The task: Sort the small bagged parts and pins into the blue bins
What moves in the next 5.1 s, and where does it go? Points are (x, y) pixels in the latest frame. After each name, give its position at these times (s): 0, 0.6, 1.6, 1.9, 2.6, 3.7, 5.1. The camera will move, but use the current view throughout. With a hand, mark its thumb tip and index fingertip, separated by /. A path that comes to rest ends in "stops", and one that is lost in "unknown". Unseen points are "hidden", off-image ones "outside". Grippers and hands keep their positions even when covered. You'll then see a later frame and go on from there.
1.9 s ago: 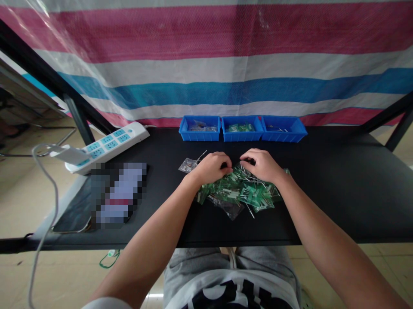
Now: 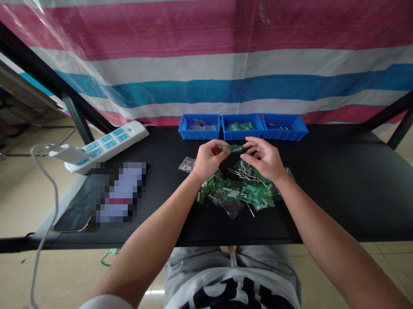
small green bag of parts: (234, 149) (241, 150) (235, 124) stops
left hand: (231, 151)/(229, 148) (221, 149)/(230, 147) (223, 155)/(228, 151) (222, 155)/(227, 151) (226, 162)/(229, 161) (232, 159)/(232, 162) (233, 155)/(230, 165)
right hand: (241, 157)/(242, 141) (246, 149)/(248, 147) (239, 122)/(243, 110) (253, 132)/(253, 129) (254, 151)/(251, 152) (242, 158)/(246, 168) (240, 160)/(241, 161)

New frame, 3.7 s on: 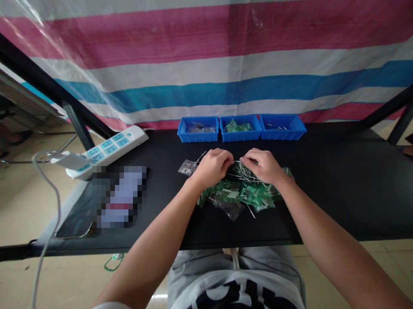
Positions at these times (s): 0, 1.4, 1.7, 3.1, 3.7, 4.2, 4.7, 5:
left hand: (231, 161)/(231, 163) (232, 157)/(229, 166) (233, 158)/(231, 162) (227, 165)/(228, 165) (230, 175)/(231, 176) (228, 159)/(230, 161) (231, 156)/(231, 158) (232, 157)/(231, 162)
right hand: (240, 160)/(245, 169) (239, 161)/(240, 162) (240, 159)/(242, 164) (271, 132)/(269, 137) (242, 158)/(243, 161) (238, 161)/(241, 168) (240, 158)/(240, 163) (240, 158)/(239, 159)

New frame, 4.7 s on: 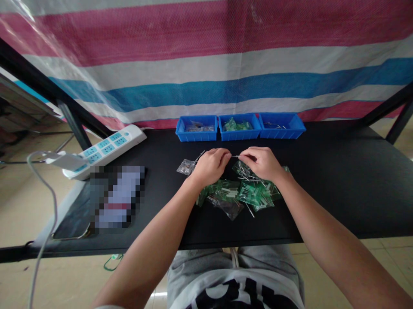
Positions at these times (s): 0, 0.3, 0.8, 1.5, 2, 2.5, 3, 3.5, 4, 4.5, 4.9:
pile of bagged parts and pins: (238, 189) (238, 189) (238, 189) (238, 189) (238, 189) (238, 189) (238, 189) (238, 189) (238, 189) (237, 168) (235, 166)
thin metal pin: (235, 156) (235, 155) (236, 156) (251, 138) hidden hidden hidden hidden hidden hidden hidden
left hand: (230, 155)/(230, 157) (231, 156)/(230, 162) (232, 157)/(232, 158) (231, 159)/(230, 151) (229, 165)/(229, 162) (230, 165)/(230, 162) (230, 166)/(230, 162) (228, 156)/(229, 157) (200, 220)/(198, 164) (234, 186)/(231, 155) (224, 184)/(223, 142)
right hand: (239, 157)/(239, 162) (239, 157)/(238, 158) (238, 157)/(238, 161) (257, 140)/(256, 140) (280, 119)/(282, 119) (239, 160)/(239, 154) (234, 163)/(234, 161) (248, 144)/(244, 148) (276, 218)/(266, 163) (239, 181)/(233, 152) (246, 185)/(239, 143)

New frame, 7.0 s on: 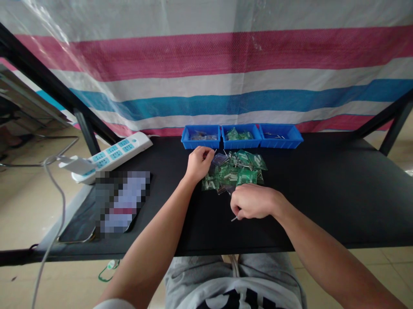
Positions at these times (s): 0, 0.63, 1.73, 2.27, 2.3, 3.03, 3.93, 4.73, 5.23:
thin metal pin: (236, 217) (235, 160) (255, 144) hidden hidden hidden hidden hidden hidden
small clear bag of parts: hidden hidden hidden hidden hidden (222, 160) (229, 158) stops
left hand: (212, 151)/(213, 154) (232, 159)/(227, 169) (220, 157)/(224, 155) (221, 159)/(223, 156) (220, 159)/(223, 156) (218, 159)/(221, 155) (224, 154)/(226, 154) (230, 158)/(225, 146) (228, 162)/(234, 164)
right hand: (241, 216)/(243, 221) (236, 164)/(236, 167) (255, 146)/(255, 147) (279, 138)/(278, 141) (279, 138)/(278, 140) (242, 160)/(240, 163) (233, 164)/(232, 158) (238, 168)/(229, 156) (236, 158)/(234, 160)

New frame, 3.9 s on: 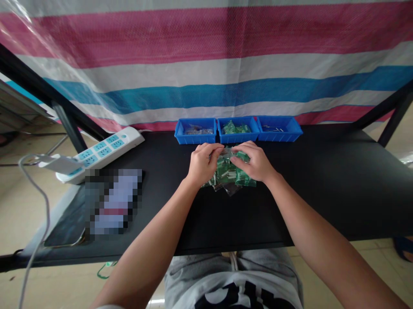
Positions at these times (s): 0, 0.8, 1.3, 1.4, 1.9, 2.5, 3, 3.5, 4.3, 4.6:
small clear bag of parts: (226, 153) (225, 153) (228, 153) (230, 152) (208, 128) (203, 130) (203, 130) (203, 130) hidden hidden
left hand: (220, 149)/(223, 148) (227, 153)/(221, 140) (225, 157)/(231, 159) (221, 158)/(232, 157) (212, 148)/(211, 130) (208, 145)/(199, 130) (205, 145)/(195, 127) (206, 145)/(203, 136) (209, 149)/(208, 139) (215, 155)/(217, 151)
right hand: (230, 159)/(229, 152) (235, 163)/(225, 150) (233, 153)/(231, 155) (235, 153)/(231, 153) (236, 151)/(234, 146) (233, 157)/(229, 154) (233, 157)/(230, 154) (234, 157)/(230, 155) (235, 157)/(232, 155) (238, 154)/(234, 153)

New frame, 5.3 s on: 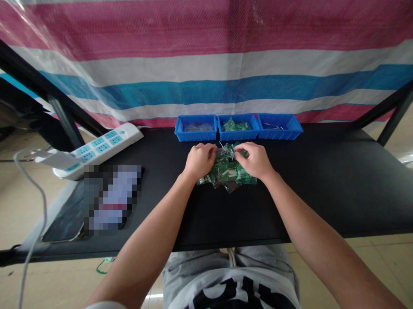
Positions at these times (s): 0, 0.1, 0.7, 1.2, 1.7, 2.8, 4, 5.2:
small clear bag of parts: (223, 154) (224, 151) (230, 152) (236, 152) (229, 151) (202, 123) (201, 128) (201, 128)
left hand: (214, 150)/(217, 150) (214, 147)/(217, 146) (229, 153)/(229, 147) (232, 163)/(239, 152) (230, 153)/(228, 143) (206, 132)/(203, 127) (223, 157)/(225, 154) (228, 155)/(230, 154)
right hand: (237, 154)/(233, 153) (236, 153)/(233, 152) (233, 154)/(233, 152) (237, 148)/(239, 133) (233, 152)/(235, 151) (234, 152)/(234, 155) (235, 154)/(233, 156) (231, 151)/(232, 159)

